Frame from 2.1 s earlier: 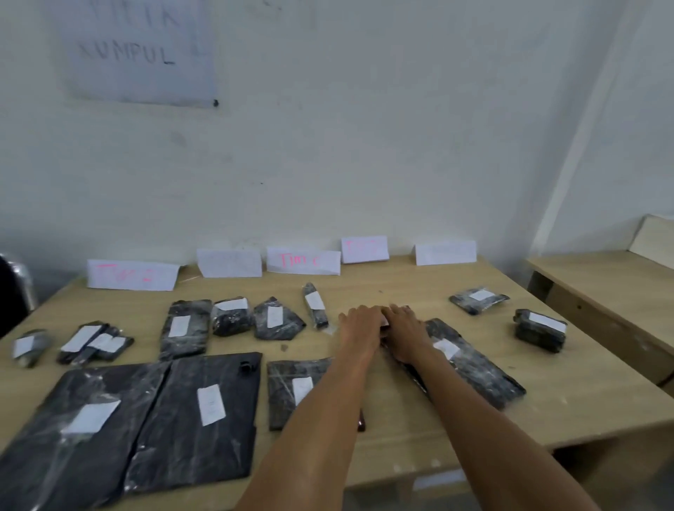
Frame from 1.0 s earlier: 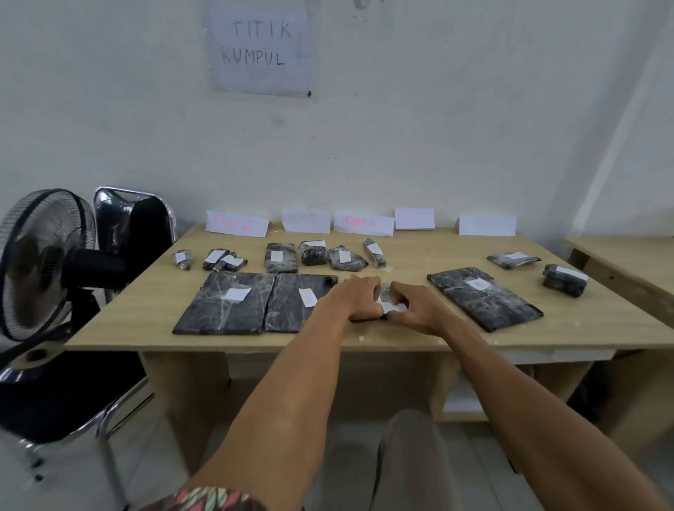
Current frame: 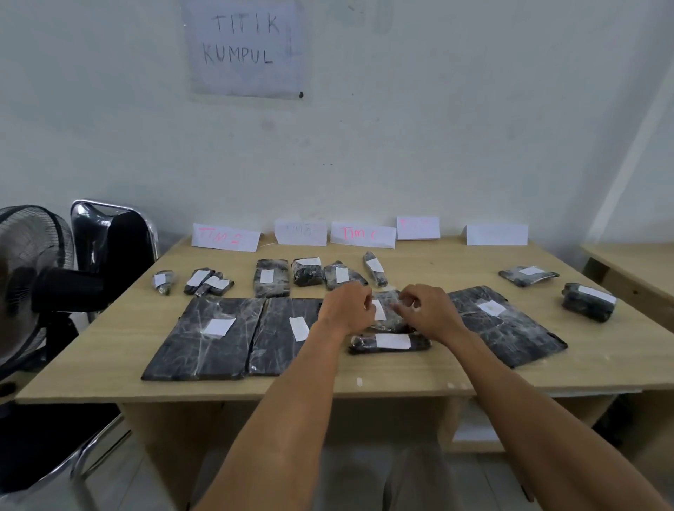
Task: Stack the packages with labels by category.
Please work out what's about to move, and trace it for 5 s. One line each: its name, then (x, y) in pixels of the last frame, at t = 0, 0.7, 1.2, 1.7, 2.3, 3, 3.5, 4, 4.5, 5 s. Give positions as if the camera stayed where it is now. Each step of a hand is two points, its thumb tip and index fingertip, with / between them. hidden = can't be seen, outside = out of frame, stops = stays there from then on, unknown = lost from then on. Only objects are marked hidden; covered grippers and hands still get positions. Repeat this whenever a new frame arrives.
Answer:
slim gray wrapped package: (375, 268) (372, 262) (374, 257) (266, 249) (123, 306) hidden hidden hidden (110, 334) (110, 334)
small tapered gray package: (163, 280) (163, 280) (163, 280) (163, 280) (163, 280) (163, 277) (148, 299) (139, 309) (131, 320) (131, 320)
left hand: (369, 303)/(365, 308) (363, 270)/(365, 263) (368, 268)/(368, 262) (259, 252)/(264, 251) (119, 304)/(107, 318) (133, 286)/(128, 287) (106, 296)/(101, 300) (98, 307)/(100, 310) (162, 284)/(165, 276) (199, 279)/(198, 280)
right hand: (389, 302)/(400, 304) (374, 272)/(380, 278) (381, 267)/(385, 274) (269, 262)/(274, 257) (123, 327)/(132, 332) (148, 290)/(151, 289) (131, 295)/(142, 309) (134, 313)/(138, 322) (214, 277)/(211, 281) (212, 283)/(219, 290)

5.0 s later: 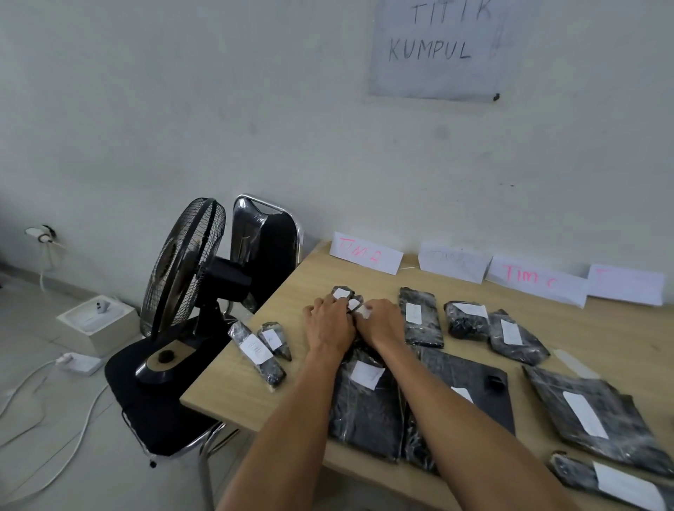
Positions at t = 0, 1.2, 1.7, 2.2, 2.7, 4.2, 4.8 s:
tiny black box package: (363, 311) (612, 405) (639, 428) (670, 454) stops
small black cylindrical package: (354, 303) (354, 303) (354, 303) (354, 303) (351, 305) (467, 377) (450, 382)
left hand: (346, 309)/(343, 308) (594, 390)/(589, 380) (622, 422)/(604, 407) (400, 322)/(402, 308) (345, 300)/(340, 307) (463, 384)/(459, 376) (445, 386)/(436, 381)
right hand: (357, 315)/(364, 326) (607, 414)/(621, 400) (642, 444)/(645, 419) (425, 332)/(420, 320) (355, 307)/(351, 300) (478, 396)/(480, 394) (449, 402)/(458, 396)

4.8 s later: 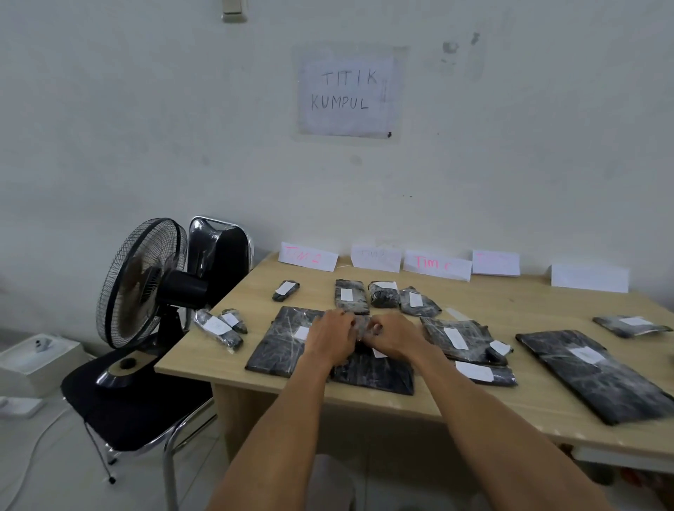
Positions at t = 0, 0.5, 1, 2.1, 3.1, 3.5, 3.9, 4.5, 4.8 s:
small black cylindrical package: (363, 328) (377, 339) (377, 339) (377, 339) (377, 339) (377, 339) (377, 339) (375, 336) (377, 333)
large flat glossy black package: (288, 339) (301, 341) (297, 318) outside outside (651, 358) stops
left hand: (355, 323)/(351, 324) (285, 324)/(267, 325) (265, 301)/(259, 310) outside outside unknown
right hand: (358, 332)/(368, 334) (316, 329)/(331, 335) (305, 309)/(321, 297) outside outside outside (434, 307)/(435, 302) (361, 335)/(372, 332) (368, 326)/(380, 326)

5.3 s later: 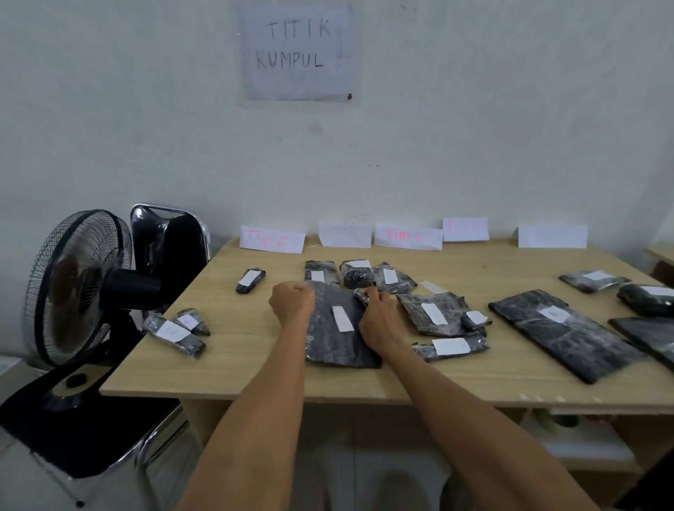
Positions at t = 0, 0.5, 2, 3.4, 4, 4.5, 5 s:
tiny black box package: (475, 320) (475, 320) (475, 320) (453, 310) (437, 312) (441, 309) (444, 307)
large flat black package with corner knot: (339, 325) (330, 283) (552, 314) stops
left hand: (304, 293)/(311, 289) (288, 268)/(285, 260) (544, 314)/(551, 303) (449, 307)/(452, 306) (436, 308)/(432, 301) (435, 305)/(438, 296) (415, 282)/(416, 273)
right hand: (372, 314)/(369, 295) (385, 272)/(369, 289) (596, 314)/(594, 316) (455, 305)/(457, 311) (445, 313)/(444, 306) (448, 307)/(445, 302) (434, 281)/(434, 280)

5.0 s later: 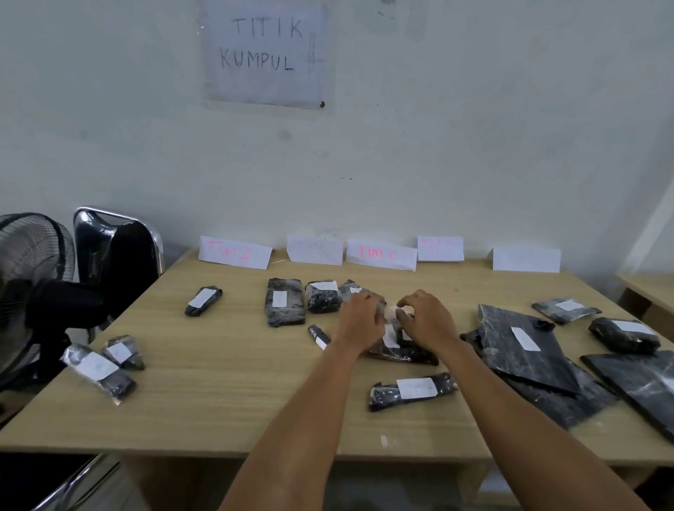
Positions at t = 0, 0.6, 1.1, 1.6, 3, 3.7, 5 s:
small oblong black package: (203, 300) (203, 300) (203, 300) (203, 300) (203, 297) (243, 329) (269, 342)
pentagon-shaped gray package: (354, 291) (353, 293) (358, 272) (200, 321) (155, 347) stops
left hand: (378, 310)/(380, 299) (320, 286)/(319, 287) (301, 279)/(301, 289) (177, 297)/(176, 302) (185, 310)/(187, 315) (221, 326)/(227, 328) (243, 317)/(256, 285)
right hand: (399, 309)/(400, 308) (342, 299)/(359, 291) (338, 282)/(360, 284) (186, 332)/(194, 319) (209, 303)/(210, 296) (253, 322)/(255, 331) (283, 316)/(281, 309)

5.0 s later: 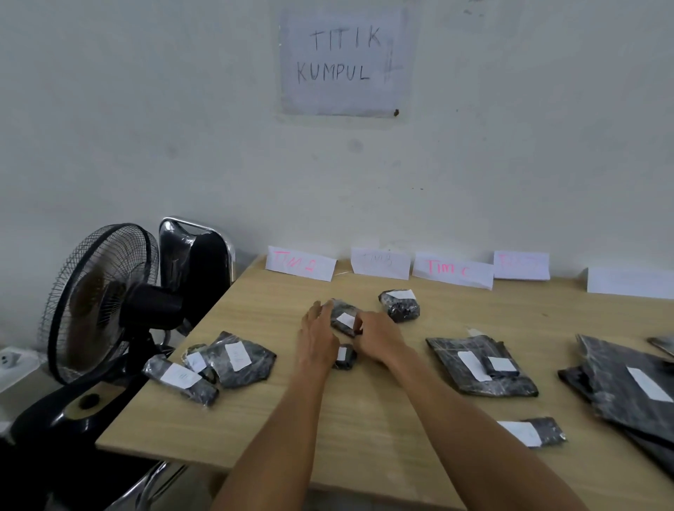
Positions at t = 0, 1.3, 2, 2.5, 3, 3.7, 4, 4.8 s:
chunky rounded black package: (399, 305) (402, 303) (401, 304) (419, 299) (574, 326) (661, 371) (660, 377) outside
left hand: (319, 335)/(330, 302) (391, 298)/(389, 295) (384, 306)/(384, 297) (403, 297)/(402, 292) (548, 321)/(556, 323) (621, 361)/(635, 367) (623, 369)/(638, 380) (472, 355)/(466, 346)
right hand: (360, 337)/(356, 329) (418, 294)/(410, 294) (418, 306)/(414, 318) (437, 297)/(426, 302) (593, 319)/(585, 318) outside/(667, 361) outside/(660, 383) (502, 374)/(497, 363)

